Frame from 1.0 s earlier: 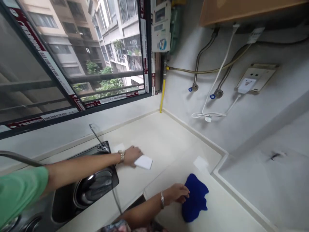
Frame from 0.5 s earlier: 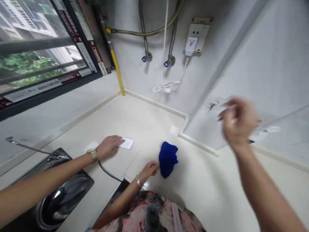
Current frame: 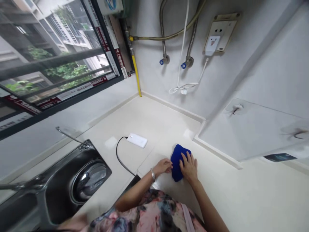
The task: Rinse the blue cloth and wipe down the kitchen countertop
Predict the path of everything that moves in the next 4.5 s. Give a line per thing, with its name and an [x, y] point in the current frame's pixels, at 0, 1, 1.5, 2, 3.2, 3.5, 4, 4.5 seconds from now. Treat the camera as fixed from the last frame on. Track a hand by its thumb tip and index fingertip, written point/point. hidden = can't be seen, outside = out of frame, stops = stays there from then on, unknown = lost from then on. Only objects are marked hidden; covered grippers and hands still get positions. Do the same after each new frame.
blue cloth: [180, 161] [181, 159] [182, 158] [183, 160] [211, 171] [181, 174] [231, 209] [201, 190]
left hand: [170, 161]/[169, 162] outside [173, 145]/[175, 148] [167, 141]/[167, 140] [164, 141]/[166, 142] [164, 146]/[167, 146] [160, 157]/[163, 155] [158, 148]/[157, 141]

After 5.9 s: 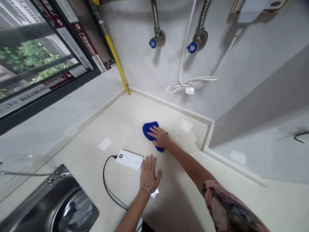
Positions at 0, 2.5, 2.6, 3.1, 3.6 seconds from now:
blue cloth: [154, 135] outside outside [255, 198] [189, 206]
left hand: [157, 170]/[155, 157] [161, 161]/[159, 152] [162, 162]/[158, 153] [160, 164]/[155, 152] [158, 164]/[154, 153]
right hand: [154, 141]/[148, 133] outside outside [238, 189]/[257, 188] [190, 223]/[182, 202]

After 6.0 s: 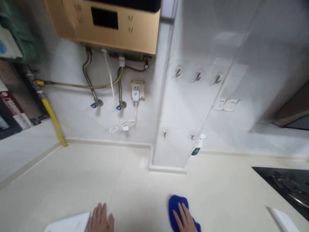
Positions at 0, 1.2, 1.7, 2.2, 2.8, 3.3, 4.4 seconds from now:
blue cloth: [182, 215] [141, 173] [204, 195] [173, 191] outside outside [221, 230]
left hand: [110, 216]/[104, 205] [112, 216]/[107, 205] [114, 212]/[107, 203] [115, 212]/[108, 203] [116, 217]/[110, 205] [116, 219]/[110, 206] [116, 212]/[109, 202]
right hand: [175, 231]/[173, 210] [134, 181]/[137, 169] [196, 195]/[198, 184] [164, 193]/[168, 181] outside outside/[191, 225] outside/[212, 223]

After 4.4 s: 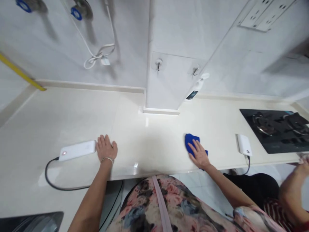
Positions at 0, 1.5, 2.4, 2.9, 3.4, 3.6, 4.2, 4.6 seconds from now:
blue cloth: [195, 146] [204, 156] [215, 115] [199, 106] [190, 117] [182, 128] [152, 135] [135, 122]
right hand: [190, 153]/[189, 143] [197, 158]/[199, 149] [209, 113]/[215, 111] [193, 105]/[197, 101] [184, 121]/[186, 113] [176, 132]/[176, 123] [147, 146]/[144, 135] [131, 131]/[128, 122]

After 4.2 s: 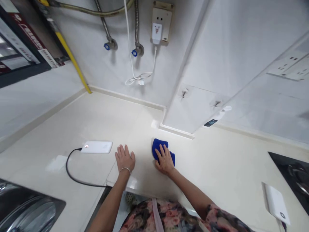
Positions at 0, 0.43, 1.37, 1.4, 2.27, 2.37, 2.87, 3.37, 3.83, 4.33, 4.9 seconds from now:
blue cloth: [162, 152] [150, 135] [157, 173] [157, 173] [153, 121] [152, 119] [127, 112] [83, 136] [135, 120] [134, 112] [86, 120]
left hand: [132, 152]/[125, 146] [132, 155]/[126, 147] [53, 161]/[47, 160] [51, 162]/[45, 161] [55, 164]/[44, 163] [55, 164]/[43, 163] [55, 165]/[43, 164] [55, 165]/[43, 164] [55, 165]/[43, 164] [55, 165]/[44, 164] [57, 166]/[46, 163]
right hand: [156, 161]/[155, 149] [144, 142]/[144, 132] [154, 184]/[148, 173] [155, 185]/[149, 174] [146, 122]/[150, 116] [145, 119]/[149, 114] [119, 114]/[121, 109] [80, 141]/[75, 142] [132, 121]/[129, 118] [129, 111]/[130, 107] [81, 127]/[74, 124]

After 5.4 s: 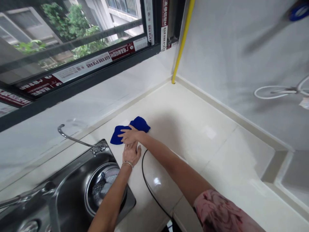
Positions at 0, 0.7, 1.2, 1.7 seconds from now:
blue cloth: [130, 131] [179, 110] [163, 124] [215, 157]
left hand: [139, 146]/[139, 140] [139, 144]/[137, 134] stops
right hand: [125, 133]/[121, 132] [172, 114]/[169, 109] [162, 133]/[155, 133] [210, 164]/[201, 157]

